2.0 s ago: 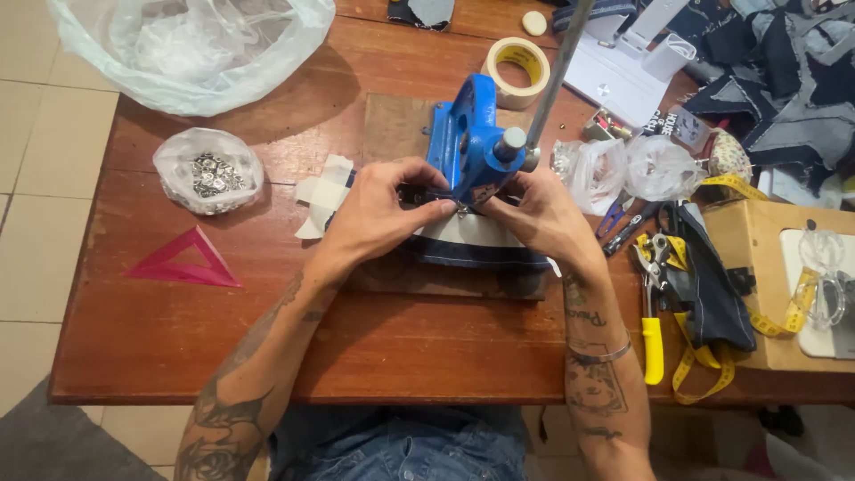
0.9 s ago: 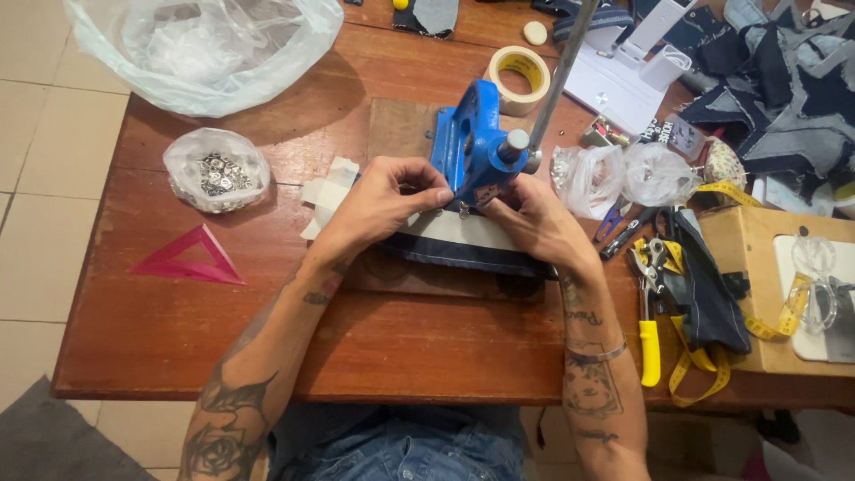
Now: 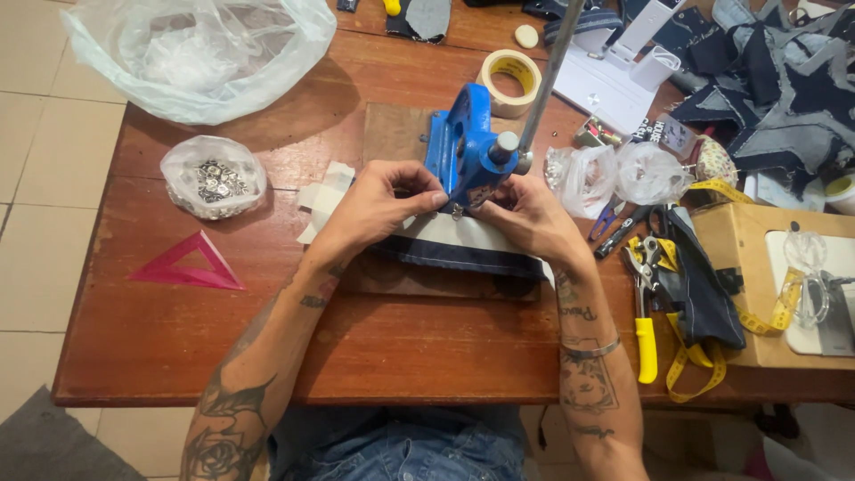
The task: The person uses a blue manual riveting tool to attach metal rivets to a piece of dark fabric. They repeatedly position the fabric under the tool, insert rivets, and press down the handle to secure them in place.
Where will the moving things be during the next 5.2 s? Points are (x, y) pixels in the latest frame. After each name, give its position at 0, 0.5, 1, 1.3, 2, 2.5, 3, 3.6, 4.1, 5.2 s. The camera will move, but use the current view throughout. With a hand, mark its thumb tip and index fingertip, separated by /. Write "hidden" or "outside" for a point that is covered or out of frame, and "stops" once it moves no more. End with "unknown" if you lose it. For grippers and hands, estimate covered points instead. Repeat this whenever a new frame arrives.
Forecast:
metal lever handle of blue rivet press: (552, 72) (552, 72) (552, 72) (552, 72) (552, 72) (562, 59) (569, 216) (458, 330) (423, 346) (484, 253)
left hand: (443, 201)/(443, 196) (451, 208)/(456, 180) (454, 215)/(458, 194) (453, 217)/(459, 195) (455, 216)/(460, 194) (452, 217)/(457, 199) (456, 215)/(459, 198) (454, 214)/(457, 199) (447, 232)/(458, 198) (470, 220)/(462, 200)
right hand: (463, 205)/(467, 203) (463, 206)/(467, 207) (467, 205)/(468, 205) (469, 207)/(470, 205) (532, 156)/(526, 135) outside (793, 196)/(690, 170) (669, 404)/(607, 396) (638, 474)/(608, 391) (664, 437)/(604, 335)

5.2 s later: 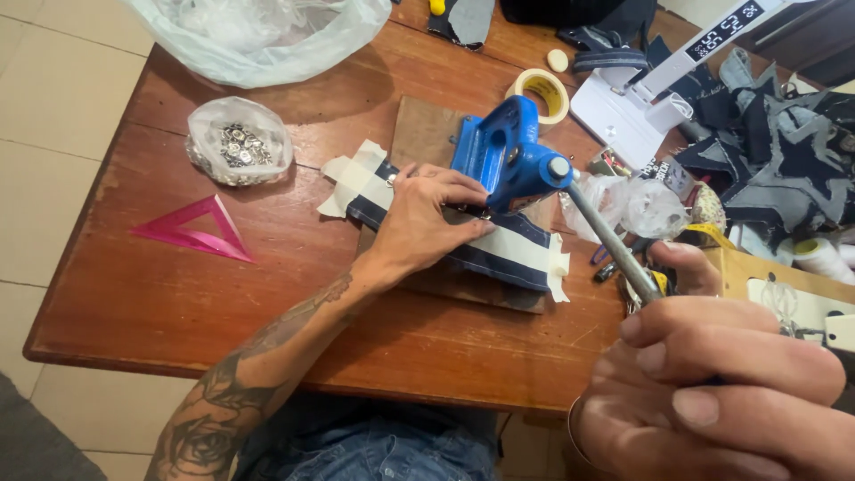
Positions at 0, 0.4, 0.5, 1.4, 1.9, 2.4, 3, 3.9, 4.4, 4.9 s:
dark denim strip with masking tape: (457, 238) (454, 240) (455, 239) (458, 240) (463, 238) (466, 240) (470, 232) (467, 273) (423, 287) (429, 291)
metal lever handle of blue rivet press: (625, 259) (599, 269) (588, 285) (606, 127) (610, 92) (585, 152) stops
left hand: (494, 228)/(487, 207) (493, 227)/(487, 206) (494, 227)/(487, 205) (497, 232)/(489, 209) (478, 216)/(482, 170) (470, 201)/(469, 207) (469, 193)/(471, 202) (472, 261)/(468, 249) (385, 269)/(371, 256) (334, 274)/(343, 243)
right hand: (763, 455)/(667, 355) outside/(673, 393) (673, 480)/(647, 439) unknown

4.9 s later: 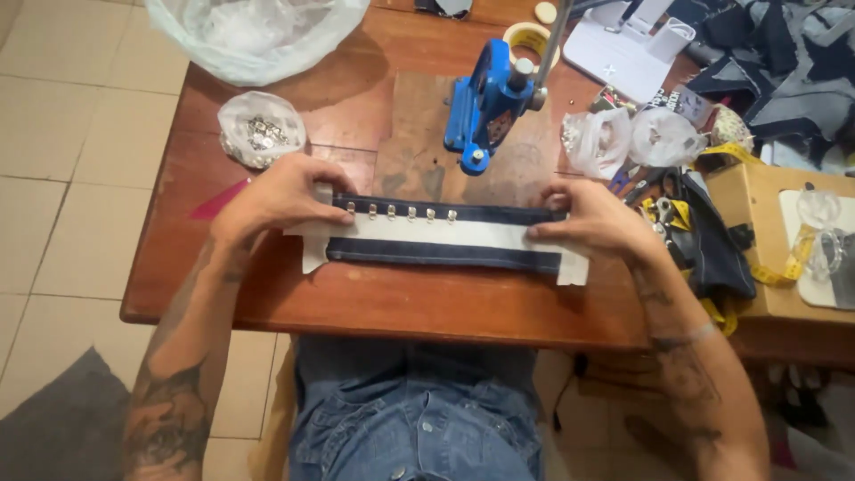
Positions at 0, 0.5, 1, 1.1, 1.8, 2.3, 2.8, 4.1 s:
dark denim strip with masking tape: (438, 235) (428, 272) (417, 290) (413, 290) (431, 304) (424, 302) (420, 304) (409, 299)
left hand: (350, 226)/(355, 199) (317, 242)/(316, 204) (304, 263)/(292, 227) (323, 254)/(313, 222) (445, 285)/(450, 275) (449, 291)/(451, 276) (446, 295)/(449, 273) (446, 290)/(444, 273)
right hand: (529, 234)/(535, 209) (554, 283)/(556, 251) (541, 298)/(546, 283) (539, 295)/(544, 285) (558, 293)/(558, 271) (654, 151)/(651, 149) (668, 135)/(676, 139) (450, 283)/(446, 279)

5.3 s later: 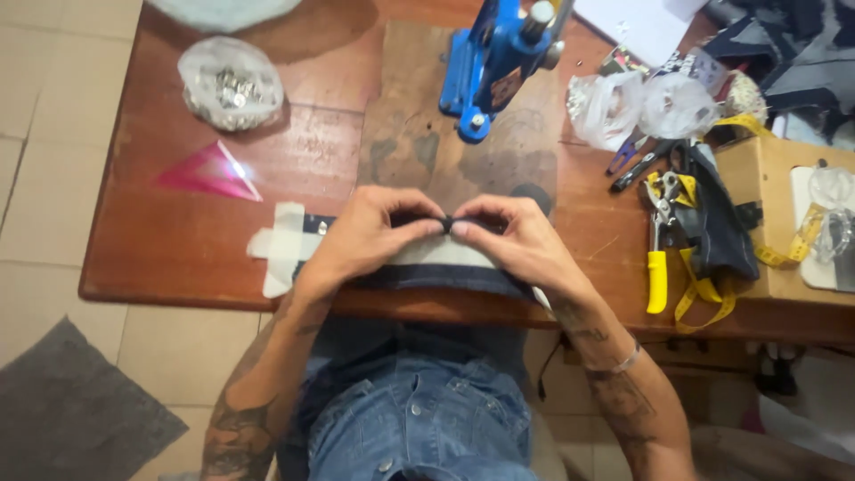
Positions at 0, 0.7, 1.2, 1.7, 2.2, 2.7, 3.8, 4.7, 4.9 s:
dark denim strip with masking tape: (421, 254) (454, 147) (462, 138) (462, 134) (459, 143) (464, 140) (435, 137) (457, 149) (457, 139)
left hand: (440, 231)/(446, 219) (474, 117)/(472, 114) (465, 114)/(461, 122) (473, 113)/(464, 117) (471, 113)/(464, 116) (464, 128)/(452, 117) (479, 129)/(475, 107) (491, 135)/(489, 109) (490, 133)/(488, 107)
right hand: (455, 229)/(449, 218) (479, 112)/(486, 118) (480, 117)/(485, 121) (484, 116)/(499, 125) (487, 122)/(500, 122) (497, 124)/(503, 127) (547, 95)/(569, 77) (234, 80)/(232, 84) (229, 74)/(235, 70)

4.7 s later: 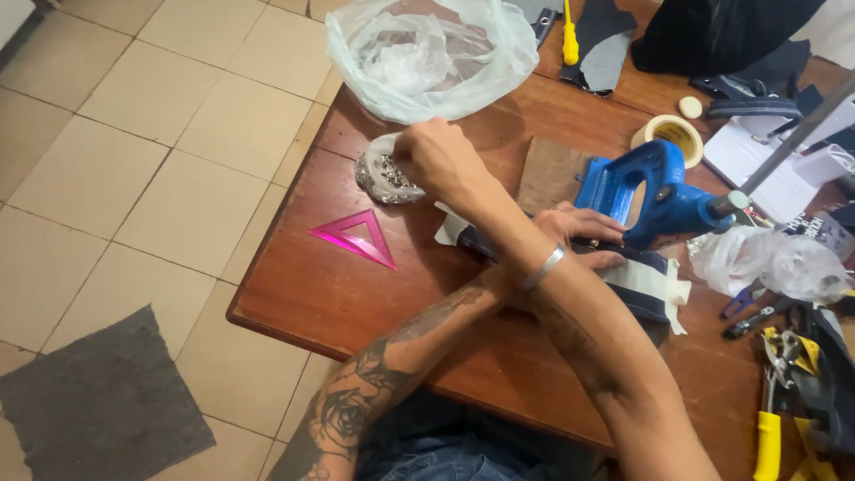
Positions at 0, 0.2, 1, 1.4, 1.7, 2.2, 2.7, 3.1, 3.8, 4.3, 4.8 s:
dark denim strip with masking tape: (581, 267) (585, 260) (570, 257) (578, 260) (578, 261) (572, 256) (571, 256) (571, 255) (578, 259) (568, 251) (552, 247)
small silver metal hook: hidden (406, 168) (634, 250) (645, 273) (638, 288) (631, 251) (626, 249) (645, 330) (638, 314) (618, 261) (623, 247)
left hand: (619, 264)/(623, 240) (620, 262)/(623, 240) (618, 255)/(625, 237) (618, 258)/(623, 238) (618, 259)/(619, 239) (619, 255)/(627, 239) (611, 252)/(625, 240) (611, 255)/(623, 242) (614, 255)/(626, 241) (613, 256)/(626, 241) (603, 255)/(624, 241)
right hand: (401, 167)/(398, 169) (402, 163)/(407, 160) (639, 258)/(641, 250) (653, 278)/(646, 277) (646, 288)/(638, 291) (638, 250)/(640, 245) (627, 248)/(638, 249) (652, 327)/(657, 335) (622, 315)/(641, 305) (622, 267)/(629, 257) (628, 251)/(642, 253)

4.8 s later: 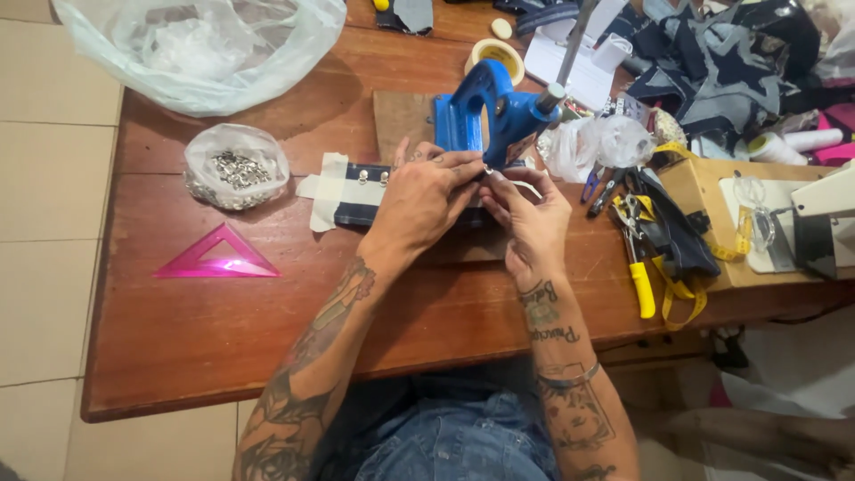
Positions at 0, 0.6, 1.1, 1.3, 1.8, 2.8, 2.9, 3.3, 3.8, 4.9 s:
dark denim strip with masking tape: (427, 195) (427, 197) (445, 197) (446, 200) (450, 198) (465, 199) (465, 199) (455, 198) (448, 196) (444, 201)
right hand: (493, 175)/(505, 172) (489, 180)/(501, 176) (516, 176)/(512, 164) (506, 179)/(503, 171) (514, 176)/(510, 170) (572, 160)/(568, 154) (564, 165)/(565, 158) (566, 163)/(570, 156) (584, 138)/(589, 129) (496, 177)/(506, 154)

